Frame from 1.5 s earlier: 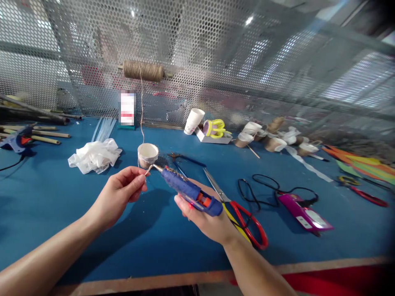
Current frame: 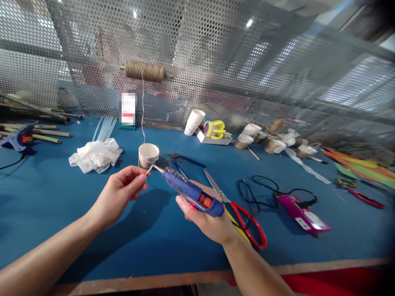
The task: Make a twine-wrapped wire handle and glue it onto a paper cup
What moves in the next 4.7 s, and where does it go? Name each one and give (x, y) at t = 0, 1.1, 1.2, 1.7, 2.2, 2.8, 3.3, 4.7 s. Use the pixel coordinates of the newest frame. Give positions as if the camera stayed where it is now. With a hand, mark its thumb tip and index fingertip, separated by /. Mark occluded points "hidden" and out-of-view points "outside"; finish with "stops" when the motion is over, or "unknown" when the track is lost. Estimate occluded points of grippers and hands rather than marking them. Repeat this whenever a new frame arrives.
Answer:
blue hot glue gun: (192, 192) (195, 192) (195, 193) (196, 192) (194, 193) (194, 193) (191, 194) (206, 170)
thin twisted wire: (147, 174) (146, 175) (147, 176) (146, 175) (148, 176) (149, 176) (148, 175) (140, 169)
left hand: (148, 175)/(148, 177) (148, 176)/(148, 176) (148, 176)/(148, 177) (147, 175)/(148, 177) (149, 176)/(148, 181) (150, 177)/(149, 181) (149, 176)/(147, 181) (139, 166)/(138, 168)
right hand: (177, 197)/(180, 202) (179, 199)/(188, 209) (179, 199)/(188, 209) (181, 198)/(190, 209) (179, 199)/(188, 208) (179, 199)/(186, 207) (177, 199)/(182, 205) (194, 177)/(191, 172)

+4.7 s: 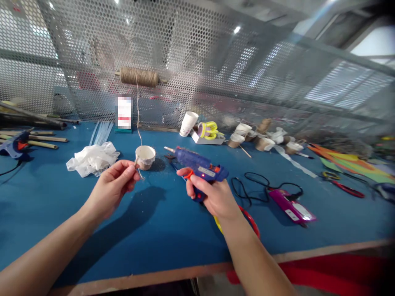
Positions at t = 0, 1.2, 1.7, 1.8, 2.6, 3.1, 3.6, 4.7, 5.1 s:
blue hot glue gun: (199, 168) (196, 163) (176, 147) (173, 145) (188, 148) (190, 152) stops
thin twisted wire: (138, 170) (133, 167) (137, 170) (138, 170) (141, 173) (143, 184) (160, 196) (155, 196) (160, 206)
blue-handled pliers: (172, 160) (172, 160) (171, 158) (170, 158) (158, 143) stops
left hand: (137, 167)/(136, 169) (131, 172)/(131, 169) (134, 174)/(135, 173) (135, 174)/(135, 172) (139, 176)/(139, 175) (145, 172)/(146, 174) (152, 174)/(152, 174) (154, 184)/(149, 184) (156, 186)/(149, 188)
right hand: (189, 175)/(186, 171) (198, 170)/(194, 161) unknown

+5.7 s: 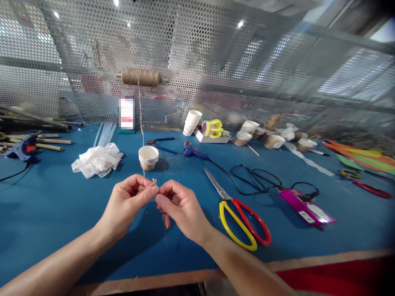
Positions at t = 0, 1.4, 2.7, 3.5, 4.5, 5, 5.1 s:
thin twisted wire: (162, 210) (164, 214) (161, 207) (162, 210) (164, 219) stops

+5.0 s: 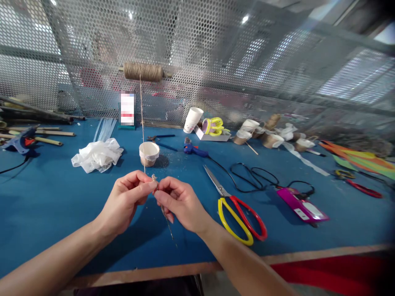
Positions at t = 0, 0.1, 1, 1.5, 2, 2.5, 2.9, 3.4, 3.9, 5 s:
thin twisted wire: (164, 211) (164, 211) (166, 215) (161, 205) (164, 209) (170, 263) (163, 251) (164, 212) (169, 214) (168, 219)
jute twine strand: (143, 130) (143, 130) (144, 131) (143, 132) (145, 131) (152, 139) (148, 133) (155, 155) stops
spool of jute twine: (143, 72) (143, 72) (143, 72) (143, 72) (143, 72) (145, 69) (149, 62) (144, 70) stops
left hand: (156, 182)/(149, 187) (157, 182)/(150, 187) (160, 185)/(155, 188) (158, 183)/(153, 185) (159, 182)/(154, 185) (180, 237)/(173, 235) (168, 220)/(163, 217) (157, 182)/(151, 186) (158, 182)/(153, 185) (161, 186)/(157, 191)
right hand: (154, 192)/(160, 197) (154, 193)/(159, 196) (159, 192)/(158, 197) (155, 191)/(160, 194) (155, 190)/(160, 194) (161, 164)/(153, 165) (159, 223)/(158, 231) (162, 180)/(158, 197) (158, 188)/(161, 194) (161, 195)/(160, 198)

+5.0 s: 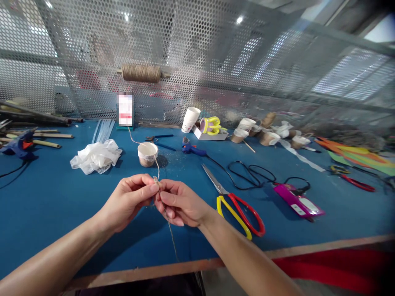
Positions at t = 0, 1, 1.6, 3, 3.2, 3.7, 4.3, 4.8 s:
thin twisted wire: (167, 218) (164, 205) (171, 216) (168, 209) (168, 208) (173, 212) (162, 205) (154, 222)
right hand: (160, 194)/(160, 198) (156, 191)/(162, 192) (158, 188)/(161, 194) (157, 185)/(160, 191) (158, 185)/(160, 192) (161, 187)/(159, 194) (154, 190)/(161, 192) (171, 171)/(168, 177)

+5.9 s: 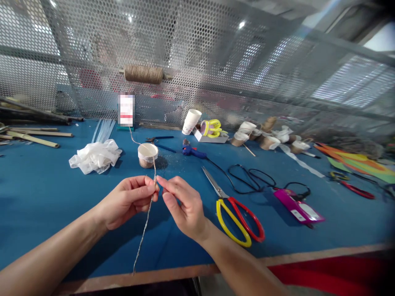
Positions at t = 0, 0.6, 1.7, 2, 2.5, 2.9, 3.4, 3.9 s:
thin twisted wire: (146, 226) (146, 211) (138, 220) (139, 219) (136, 225) (135, 227) (135, 226) (136, 223)
left hand: (157, 185)/(155, 194) (157, 181)/(153, 187) (159, 189)/(153, 195) (160, 191)/(153, 195) (160, 192)/(153, 197) (160, 193)/(155, 198) stops
right hand: (165, 195)/(155, 178) (164, 193)/(152, 177) (169, 172)/(170, 184) (162, 183)/(163, 182) (165, 183)/(158, 174) (164, 187)/(158, 186) (162, 189)/(157, 190) (160, 185)/(158, 190)

